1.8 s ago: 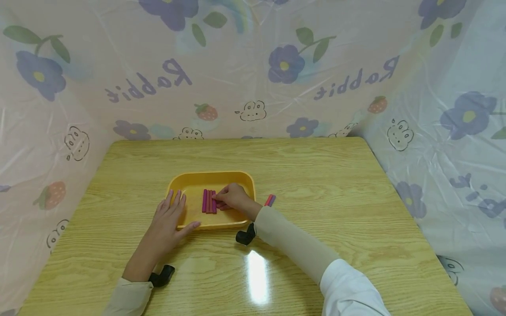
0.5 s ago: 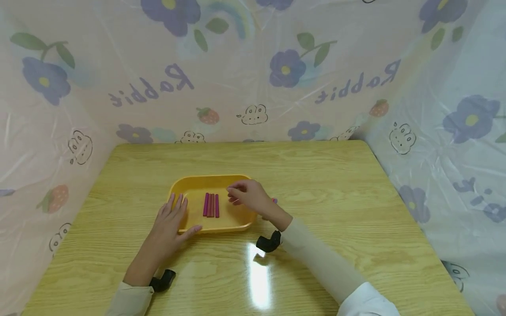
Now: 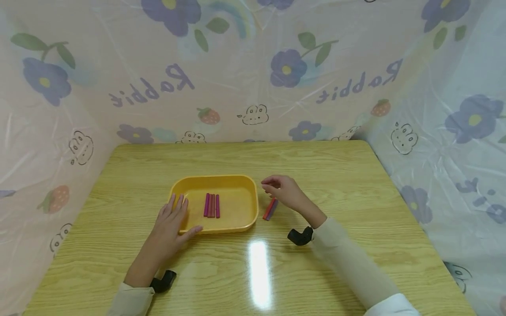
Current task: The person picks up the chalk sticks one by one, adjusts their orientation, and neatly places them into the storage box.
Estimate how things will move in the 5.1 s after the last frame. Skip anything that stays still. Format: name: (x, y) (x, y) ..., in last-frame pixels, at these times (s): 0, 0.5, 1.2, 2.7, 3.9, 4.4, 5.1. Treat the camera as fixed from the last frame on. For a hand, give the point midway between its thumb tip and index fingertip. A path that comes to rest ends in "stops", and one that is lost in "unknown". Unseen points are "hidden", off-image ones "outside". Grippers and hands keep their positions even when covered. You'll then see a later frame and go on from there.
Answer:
bright pink chalk stick: (269, 208) (268, 213) (269, 214) (272, 196) (250, 190) (237, 193) (226, 197)
right hand: (264, 186) (268, 211) (271, 217) (275, 201) (250, 185) (236, 189) (226, 191)

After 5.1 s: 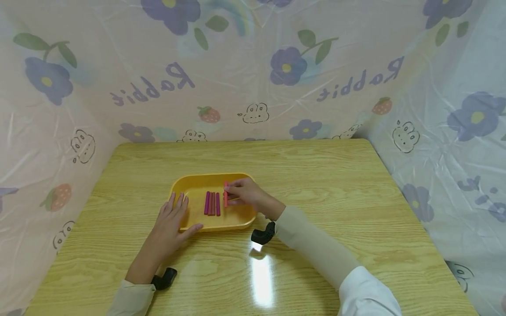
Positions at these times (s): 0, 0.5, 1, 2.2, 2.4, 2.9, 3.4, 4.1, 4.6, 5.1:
right hand: (226, 190) (223, 195) (222, 197) (219, 200) (219, 200) (220, 199) (223, 198) (229, 191) (258, 189) (273, 209)

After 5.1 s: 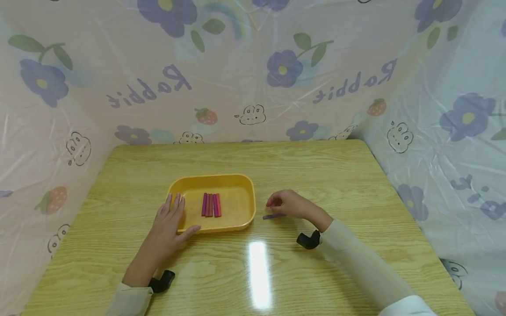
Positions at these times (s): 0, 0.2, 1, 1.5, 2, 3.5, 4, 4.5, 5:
light purple chalk stick: (274, 216) (273, 217) (272, 217) (272, 217) (270, 212) (248, 192) (234, 191) (225, 194) (221, 198)
right hand: (271, 210) (272, 215) (274, 219) (274, 219) (272, 212) (247, 188) (233, 189) (224, 191) (219, 196)

